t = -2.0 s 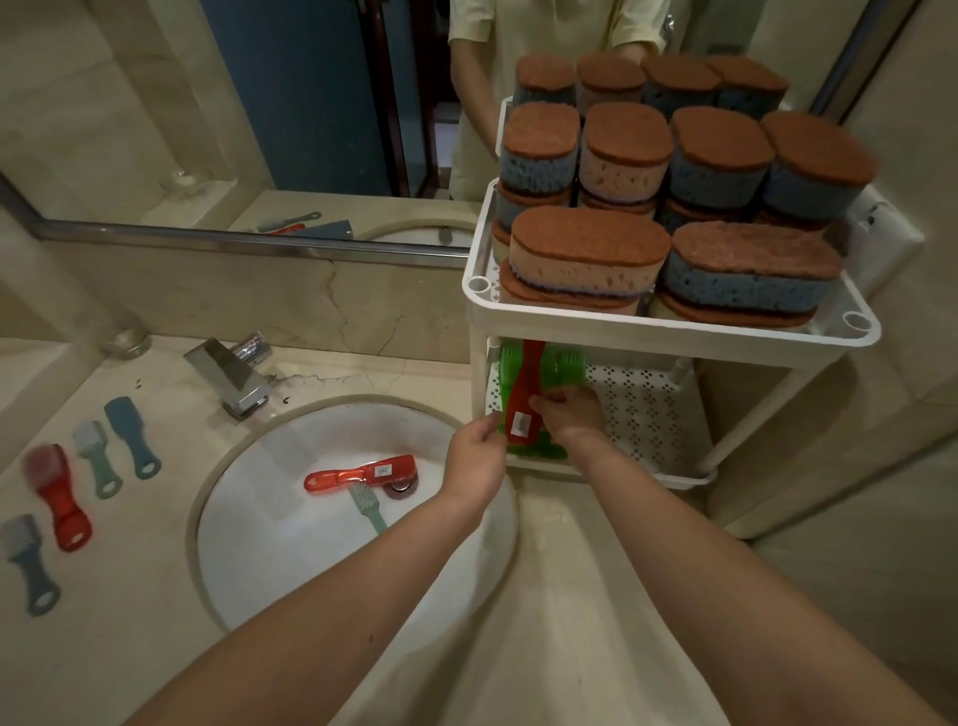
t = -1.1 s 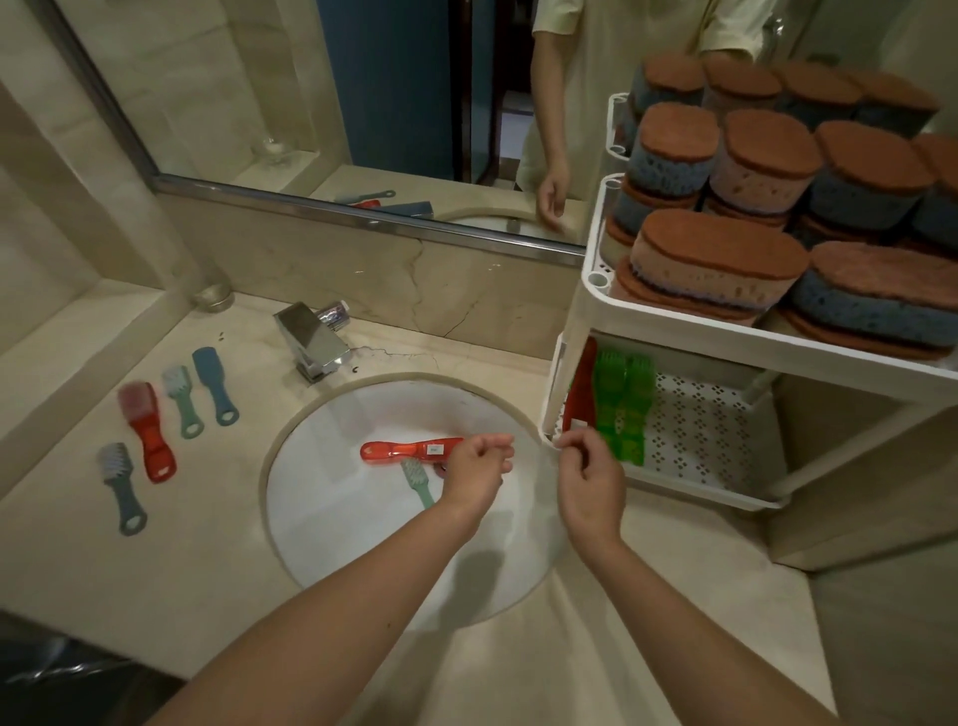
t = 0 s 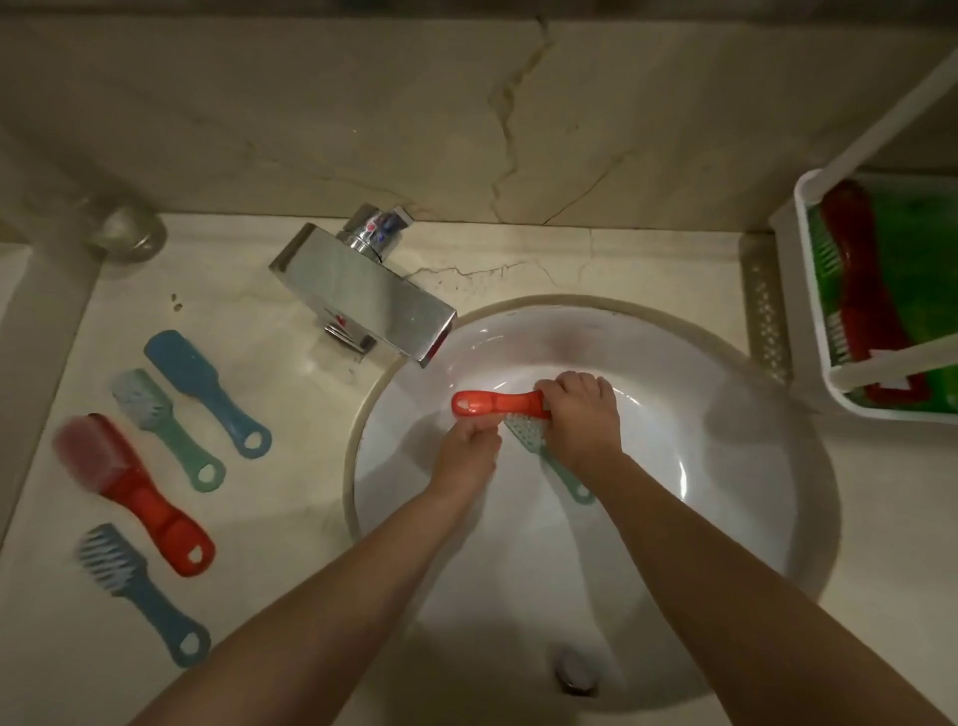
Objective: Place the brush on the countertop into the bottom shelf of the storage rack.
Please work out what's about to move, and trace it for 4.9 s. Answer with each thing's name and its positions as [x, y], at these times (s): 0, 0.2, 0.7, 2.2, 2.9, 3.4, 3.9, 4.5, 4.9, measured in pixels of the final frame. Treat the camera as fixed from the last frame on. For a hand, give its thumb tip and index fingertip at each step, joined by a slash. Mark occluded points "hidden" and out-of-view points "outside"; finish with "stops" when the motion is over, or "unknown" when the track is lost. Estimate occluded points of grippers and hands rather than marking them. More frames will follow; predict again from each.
red scrub brush: [516, 403] [516, 401] [532, 446] [2, 585] [69, 557] [586, 597] [925, 656] outside outside
red scrub brush: [135, 493] [135, 493] [135, 493] [135, 494] [162, 494] [671, 575] outside outside outside
left hand: [494, 431]/[506, 419] [494, 436]/[503, 421] [512, 474]/[481, 411] outside/[9, 572] [87, 565]/[114, 551] [582, 603]/[608, 612] [916, 658]/[934, 676] outside outside
right hand: [549, 426]/[541, 389] [549, 430]/[546, 386] [578, 480]/[554, 498] [111, 496]/[119, 438] [183, 492]/[158, 509] [676, 565]/[658, 564] outside outside outside

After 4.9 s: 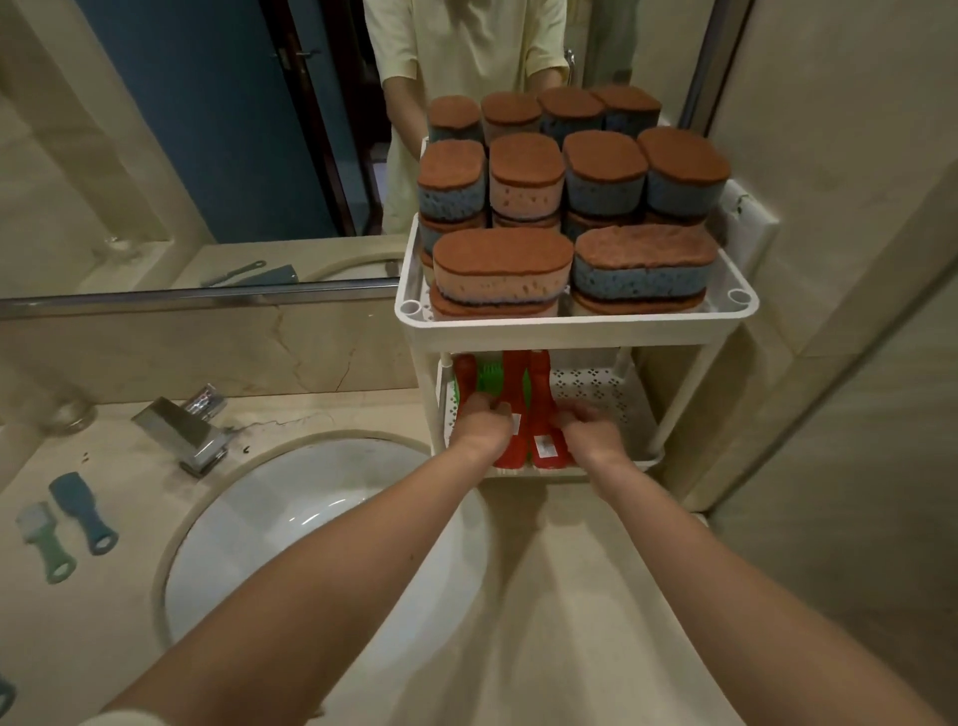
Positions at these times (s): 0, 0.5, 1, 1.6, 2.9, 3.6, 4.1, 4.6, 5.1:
red scrub brush: [543, 409] [530, 415] [526, 419] [527, 416] [528, 406] stops
mint green brush: [343, 548] [343, 548] [343, 548] [343, 548] [343, 548] [343, 548] [349, 556] [302, 571] [167, 587]
left hand: [501, 398]/[504, 395] [491, 395]/[484, 401] [487, 407]/[481, 396] [499, 424]/[485, 386] [403, 537]/[408, 496] [294, 581]/[298, 567] [306, 593]/[314, 588] [283, 571]/[282, 566] [138, 563]/[158, 563]
right hand: [558, 411]/[548, 401] [543, 413]/[531, 401] [536, 418]/[533, 409] [545, 423]/[530, 410] [448, 502]/[434, 487] [354, 565]/[365, 539] [362, 573]/[368, 553] [317, 599]/[315, 606] [187, 602]/[172, 607]

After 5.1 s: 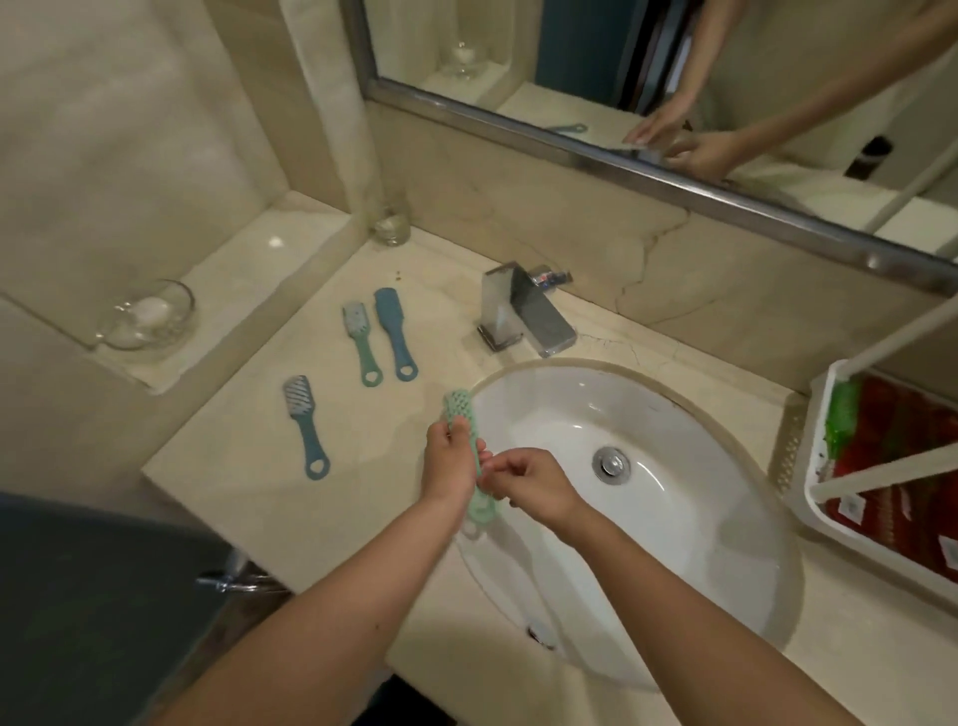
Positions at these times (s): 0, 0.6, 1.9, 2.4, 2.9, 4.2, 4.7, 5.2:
mint green brush: [470, 455] [316, 401] [403, 403] [629, 497] [873, 622] outside outside outside
mint green brush: [362, 343] [362, 337] [448, 393] [674, 497] [922, 625] outside outside outside
left hand: [454, 419]/[462, 424] [307, 369]/[316, 376] [401, 385]/[414, 382] [633, 490]/[652, 495] [877, 605]/[881, 629] outside outside outside
right hand: [488, 482]/[481, 483] [358, 362]/[369, 357] [445, 420]/[448, 436] [676, 545]/[660, 541] [921, 679]/[917, 669] outside outside outside

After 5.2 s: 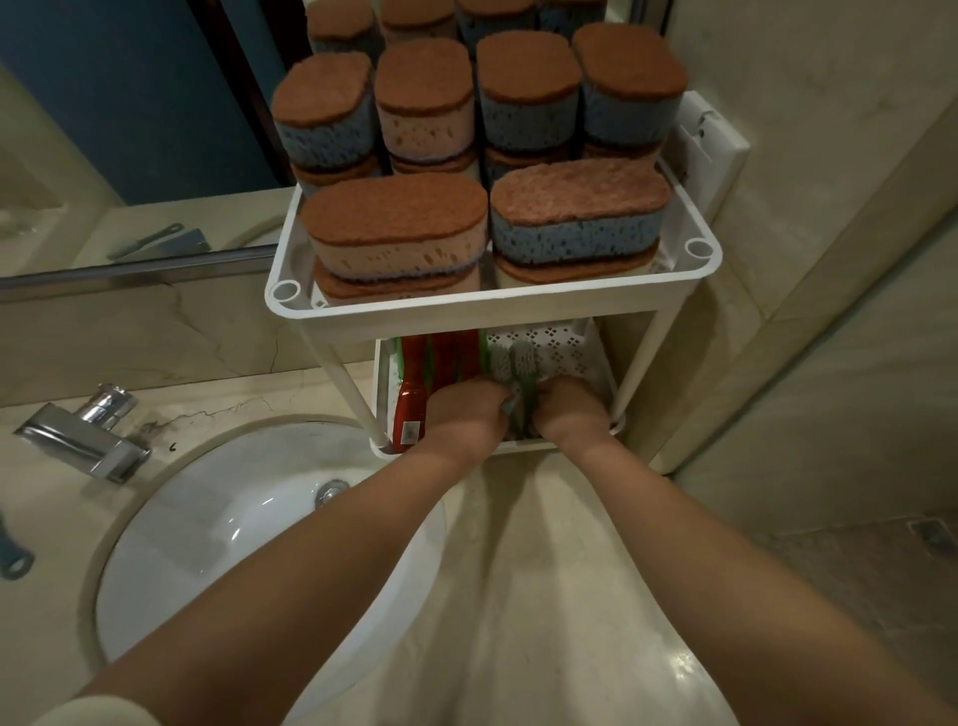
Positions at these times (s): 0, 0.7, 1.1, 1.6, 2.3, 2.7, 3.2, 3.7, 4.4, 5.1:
blue brush: outside outside outside outside outside outside outside outside [266, 528] [491, 416]
blue brush: [9, 551] [9, 551] [9, 551] [9, 551] outside outside outside [87, 554] [369, 484] [563, 394]
left hand: [505, 396]/[511, 395] [376, 518]/[390, 489] [178, 596]/[182, 567] outside outside outside outside outside [271, 523]/[280, 540] [478, 419]/[496, 417]
right hand: [543, 405]/[534, 405] [427, 490]/[409, 480] [241, 548]/[218, 547] [21, 603]/outside outside outside outside [57, 583]/[50, 601] [368, 503]/[353, 530] [559, 419]/[546, 421]

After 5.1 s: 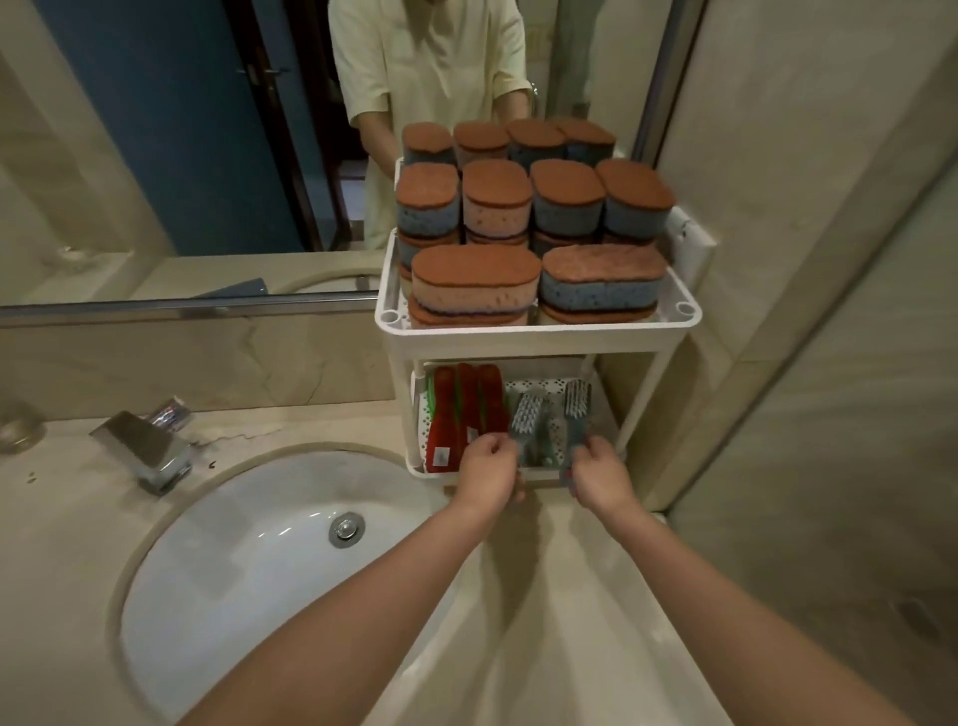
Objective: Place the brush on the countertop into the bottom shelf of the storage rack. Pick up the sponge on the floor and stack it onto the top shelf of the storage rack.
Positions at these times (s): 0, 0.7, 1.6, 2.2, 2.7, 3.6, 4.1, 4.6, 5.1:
blue brush: [519, 439] [528, 420] [565, 423] [568, 419] [558, 431] hidden hidden hidden hidden
left hand: [508, 442]/[522, 441] [522, 415]/[525, 409] [583, 426]/[574, 410] [575, 439]/[578, 419] [442, 521]/[442, 497] outside outside outside outside
right hand: [574, 448]/[563, 448] [559, 436]/[559, 430] [621, 458]/[604, 437] [614, 464]/[597, 446] [485, 502]/[475, 480] outside outside outside outside

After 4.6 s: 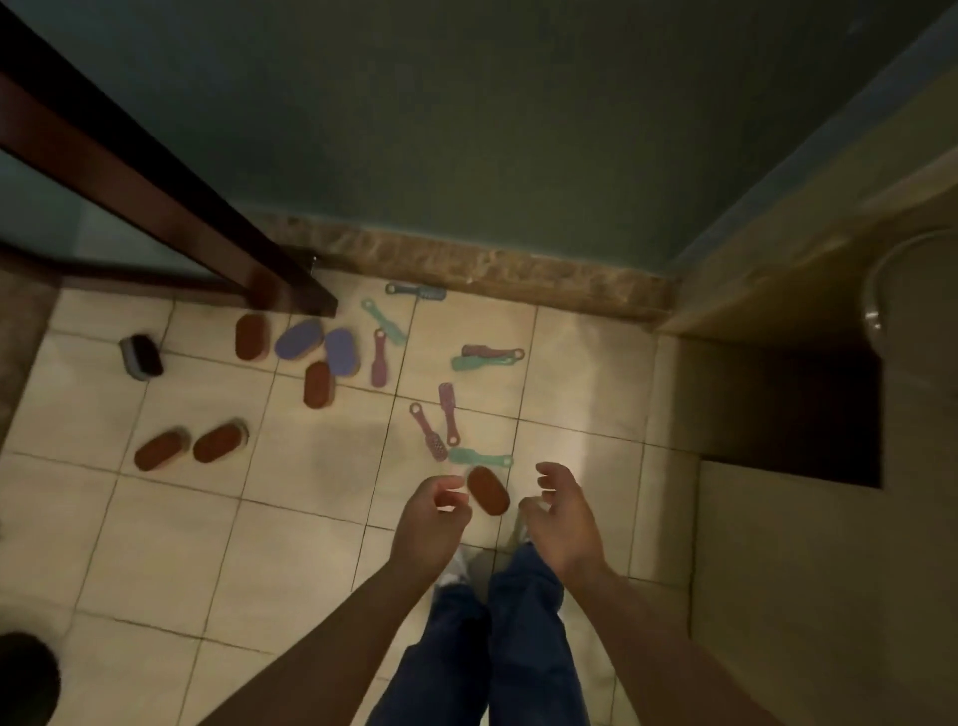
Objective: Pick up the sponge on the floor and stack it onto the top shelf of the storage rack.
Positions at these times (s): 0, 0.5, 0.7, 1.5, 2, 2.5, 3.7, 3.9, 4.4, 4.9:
brown and blue oval sponge: [488, 489] [488, 489] [487, 491] [470, 479] [403, 447] [293, 451] [283, 425] [283, 430] [230, 447] [30, 388]
brown and pink oval sponge: [319, 385] [319, 385] [319, 385] [319, 385] [319, 385] [319, 385] [313, 378] [315, 377] [238, 403] [17, 359]
left hand: [465, 509]/[466, 484] [475, 490]/[465, 479] [476, 488]/[461, 479] [462, 474]/[444, 462] [379, 451]/[356, 448] [256, 437]/[248, 451] [271, 420]/[255, 426] [270, 425]/[255, 430] [195, 435]/[190, 450] outside
right hand: [520, 493]/[534, 464] [495, 490]/[497, 468] [488, 488]/[489, 466] [478, 476]/[471, 452] [399, 448]/[394, 425] [282, 433]/[263, 435] [293, 397]/[311, 363] [299, 393]/[313, 364] [213, 403]/[232, 393] outside/[26, 346]

